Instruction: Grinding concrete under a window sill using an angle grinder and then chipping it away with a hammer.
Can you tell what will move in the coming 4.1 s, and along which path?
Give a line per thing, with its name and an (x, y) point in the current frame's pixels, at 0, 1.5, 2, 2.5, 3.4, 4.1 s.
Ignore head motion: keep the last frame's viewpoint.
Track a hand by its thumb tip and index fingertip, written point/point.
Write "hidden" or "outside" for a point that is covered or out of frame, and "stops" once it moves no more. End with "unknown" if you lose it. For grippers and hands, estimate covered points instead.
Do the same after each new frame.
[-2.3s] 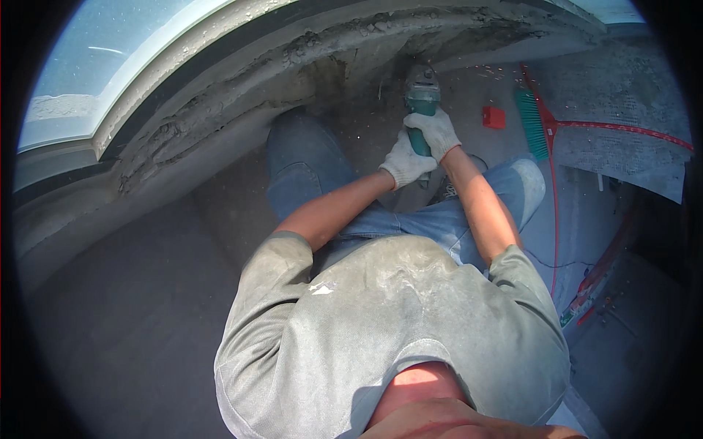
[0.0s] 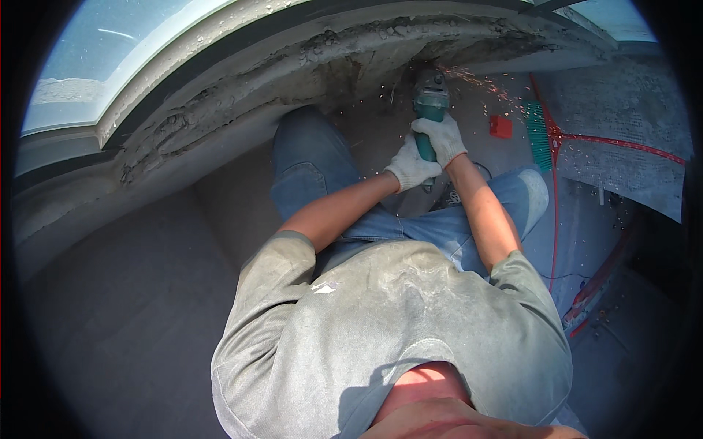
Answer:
teal angle grinder: (431, 111) (428, 109) (436, 112) (442, 129) (487, 136) (489, 98)
right hand: (416, 122)/(420, 114) (416, 123)/(420, 111) (422, 121)/(425, 113) (430, 135)/(430, 133) (474, 143)/(476, 141) (488, 111)/(480, 107)

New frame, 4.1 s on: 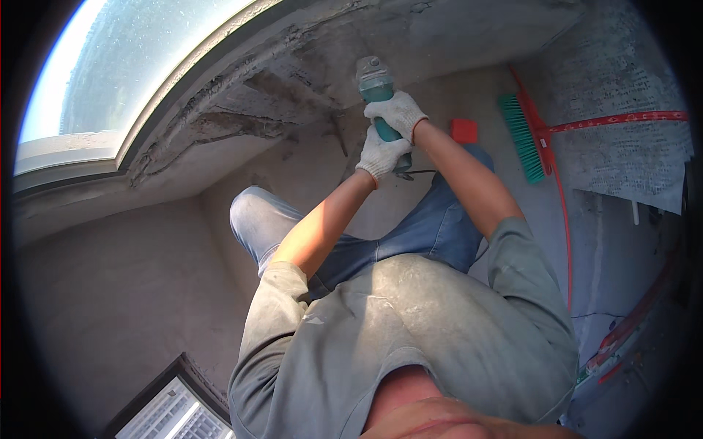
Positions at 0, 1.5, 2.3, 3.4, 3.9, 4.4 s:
left hand: (409, 144)/(391, 124) (418, 132)/(388, 115) (420, 130)/(392, 116) stops

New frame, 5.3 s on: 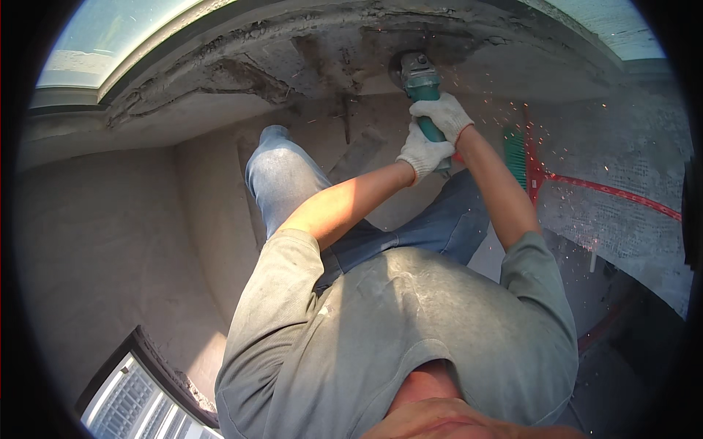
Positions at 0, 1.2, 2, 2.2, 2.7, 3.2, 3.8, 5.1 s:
teal angle grinder: (424, 95) (458, 125) (466, 114) (464, 108) (475, 101) stops
left hand: (454, 147)/(426, 121) (459, 185)/(433, 149) (467, 168)/(452, 142) (461, 159)/(452, 134) (471, 148)/(467, 127) (470, 147)/(462, 117) stops
right hand: (414, 109)/(416, 109) (446, 132)/(443, 127) (460, 112)/(455, 111) (456, 105)/(455, 106) (468, 97)/(468, 98) stops

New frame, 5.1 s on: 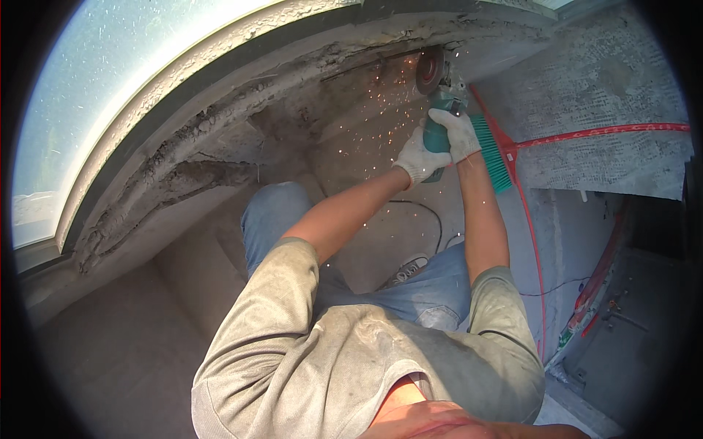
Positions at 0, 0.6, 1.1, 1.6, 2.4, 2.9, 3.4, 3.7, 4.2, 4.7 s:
teal angle grinder: (442, 110) (441, 111) (453, 170) (457, 184) (470, 201) (462, 191) (440, 137) (435, 121) (390, 157) (372, 152)
left hand: (456, 159)/(438, 131) (452, 159)/(433, 130) (461, 229)/(437, 201) (450, 233)/(447, 213) (451, 252)/(449, 224) (446, 243)/(445, 208) (446, 192)/(432, 163) (446, 172)/(430, 147) (410, 215)/(390, 185) (397, 202)/(381, 176)
right hand: (434, 113)/(433, 106) (434, 114)/(432, 108) (446, 176)/(441, 177) (470, 181)/(452, 176) (487, 203)/(464, 192) (471, 185)/(454, 186) (433, 140)/(427, 138) (429, 123)/(424, 122) (382, 166)/(380, 151) (360, 163)/(360, 148)

